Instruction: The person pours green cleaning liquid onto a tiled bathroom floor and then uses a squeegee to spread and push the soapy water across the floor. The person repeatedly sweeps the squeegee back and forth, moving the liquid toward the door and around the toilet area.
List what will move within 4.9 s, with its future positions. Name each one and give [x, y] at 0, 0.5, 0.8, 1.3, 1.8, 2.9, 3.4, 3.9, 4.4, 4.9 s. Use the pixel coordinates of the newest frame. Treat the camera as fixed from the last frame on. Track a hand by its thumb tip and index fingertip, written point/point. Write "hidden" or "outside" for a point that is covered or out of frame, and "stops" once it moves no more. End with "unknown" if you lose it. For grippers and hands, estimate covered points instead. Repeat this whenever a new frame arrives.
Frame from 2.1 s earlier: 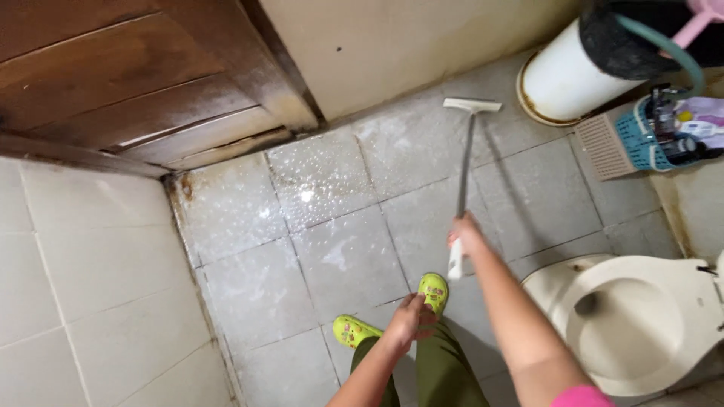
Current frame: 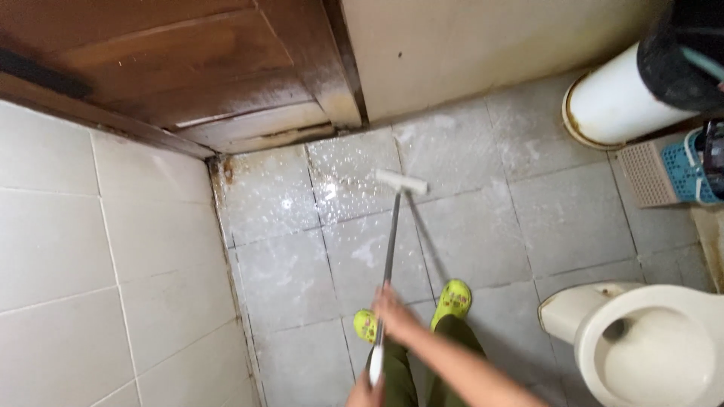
long-handled floor squeegee with white head: [390, 249] [419, 294] [524, 239] [532, 277] [564, 288] [529, 303] [631, 299] [606, 255] [573, 295] [574, 282]
left hand: [383, 371]/[379, 381] [402, 348]/[398, 339] [467, 314]/[467, 296] [455, 349]/[455, 327] [497, 342]/[497, 325] [444, 361]/[446, 349] [546, 342]/[537, 333] [531, 325]/[532, 330] [556, 395]/[550, 391] [487, 296]/[481, 296]
right hand: [375, 302]/[381, 285] [380, 365]/[387, 360] [476, 276]/[475, 270] [481, 315]/[489, 318] [507, 307]/[512, 308] [498, 321]/[504, 314] [584, 330]/[585, 309] [566, 305]/[570, 276] [523, 337]/[539, 321] [579, 364]/[587, 351]

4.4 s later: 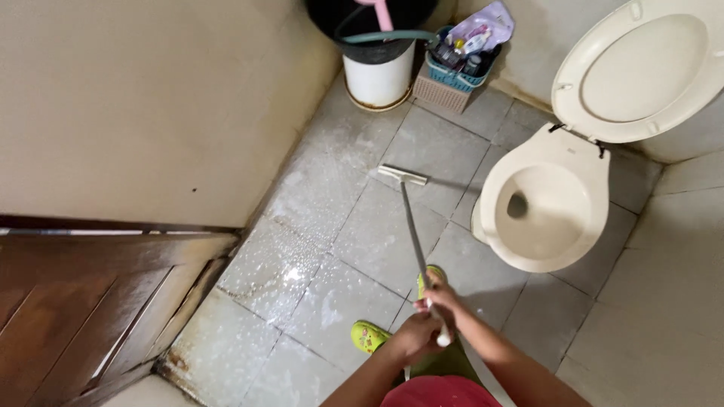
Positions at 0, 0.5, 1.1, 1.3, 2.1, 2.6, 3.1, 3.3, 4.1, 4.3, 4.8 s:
long-handled floor squeegee with white head: [414, 240] [418, 224] [399, 199] [393, 218] [333, 266] [273, 352] [241, 349] [290, 365] [350, 355] [329, 318] [368, 321]
left hand: [443, 322]/[446, 319] [368, 293]/[373, 292] [368, 274]/[375, 270] [358, 305]/[364, 300] [340, 335]/[344, 331] outside/[320, 404] [291, 387]/[290, 376] outside outside [371, 389]/[365, 379] outside/[390, 406]
right hand: [418, 292]/[422, 270] [460, 276]/[465, 258] [463, 234]/[459, 224] [460, 249]/[456, 238] [396, 293]/[388, 277] [305, 372]/[309, 360] [378, 287]/[376, 277] [385, 265]/[383, 257] [400, 247]/[398, 243] [408, 247]/[407, 241] [420, 242]/[418, 237]

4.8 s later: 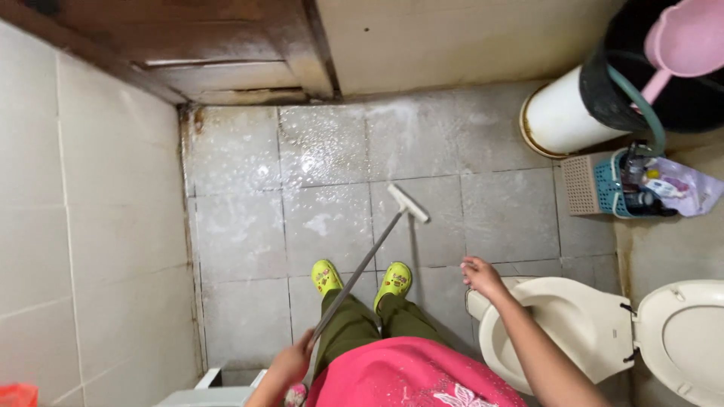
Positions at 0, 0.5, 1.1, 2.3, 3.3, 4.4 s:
long-handled floor squeegee with white head: [364, 263] [430, 214] [445, 202] [424, 272] [509, 261] [331, 266]
left hand: [317, 337]/[316, 325] [374, 273]/[380, 256] [388, 245]/[390, 232] [340, 295]/[346, 281] [434, 277]/[439, 272] [252, 290]/[266, 276]
right hand: [463, 265]/[463, 260] [485, 280]/[486, 276] [463, 299]/[462, 297] [437, 346]/[436, 343] [466, 358]/[465, 352] [387, 325]/[387, 323]

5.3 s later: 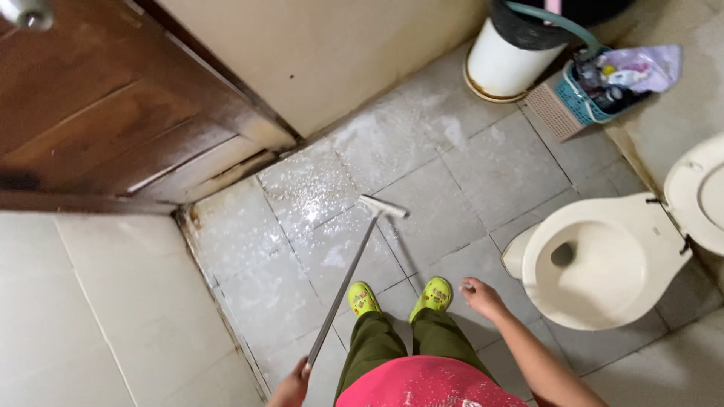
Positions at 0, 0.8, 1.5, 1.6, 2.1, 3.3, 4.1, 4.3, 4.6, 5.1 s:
long-handled floor squeegee with white head: [350, 275] [341, 266] [305, 274] [302, 255] [316, 228] [229, 255] [262, 265] [305, 262] [229, 264] [305, 266]
left hand: [312, 363]/[310, 356] [311, 359]/[310, 350] [279, 362]/[281, 356] [282, 334]/[285, 330] [323, 304]/[323, 302] [301, 331]/[305, 329] [293, 377]/[297, 377] [309, 365]/[312, 366] [318, 348]/[320, 347] [329, 360]/[334, 360]
right hand: [460, 287]/[461, 283] [422, 287]/[423, 280] [362, 285]/[365, 278] [362, 280]/[364, 274] [358, 258]/[362, 254] [291, 247]/[285, 241] [328, 247]/[316, 244] [380, 237]/[364, 234] [283, 246]/[276, 239] [369, 232]/[354, 230]

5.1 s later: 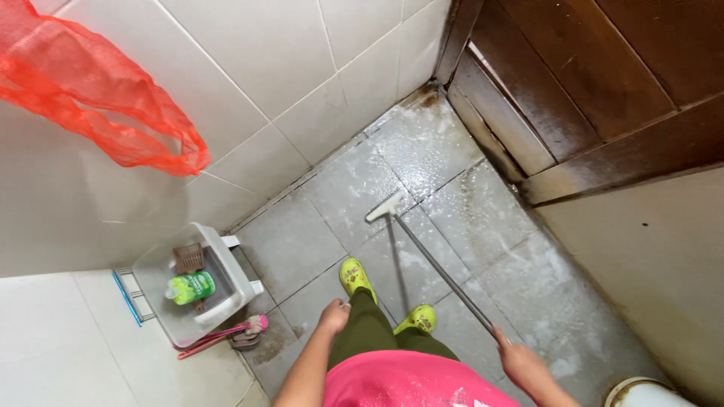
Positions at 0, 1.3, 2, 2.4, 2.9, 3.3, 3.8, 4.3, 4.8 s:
long-handled floor squeegee with white head: [437, 266] [410, 236] [390, 217] [402, 185] [452, 257] [447, 196] [466, 256] [434, 210] [428, 147]
left hand: [349, 301]/[344, 300] [331, 292]/[327, 288] [335, 278]/[331, 275] [329, 293]/[325, 288] [339, 286]/[333, 280] [408, 287]/[404, 285] [428, 281]/[431, 285] [363, 239]/[368, 243] [340, 229]/[346, 233]
right hand: [495, 344]/[489, 322] [469, 314]/[463, 294] [448, 286]/[446, 268] [437, 248]/[437, 235] [492, 346]/[494, 326] [469, 257]/[468, 244] [502, 347]/[503, 329] [458, 291]/[463, 280] [441, 214]/[446, 205]

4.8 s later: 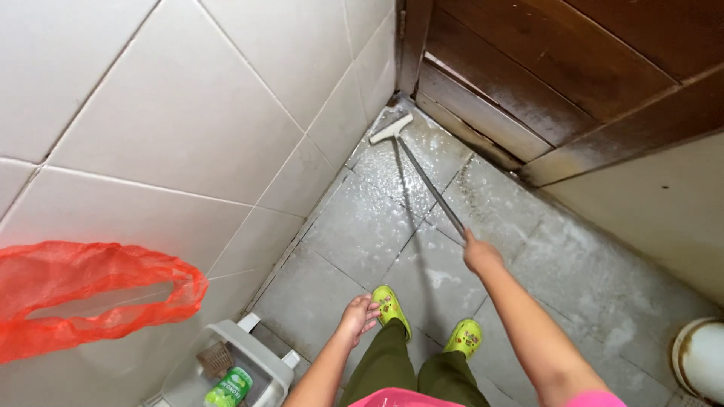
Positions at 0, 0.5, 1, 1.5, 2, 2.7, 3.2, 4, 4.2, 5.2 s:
long-handled floor squeegee with white head: [428, 182] [490, 242] [546, 307] [560, 356] [511, 344] [438, 312] [418, 341] [427, 331] [433, 276] [395, 341]
left hand: [367, 299]/[373, 298] [399, 303]/[401, 305] [463, 334]/[464, 335] [465, 340]/[465, 339] [445, 352]/[442, 348] [449, 368]/[452, 374] outside outside/[411, 399] [421, 345]/[418, 331] outside
right hand: [465, 249]/[466, 235] [527, 331]/[529, 315] outside/[591, 393] outside outside [458, 391]/[455, 367] [476, 401]/[467, 380] [500, 384]/[494, 368] [520, 379]/[515, 365] [509, 381]/[501, 369]

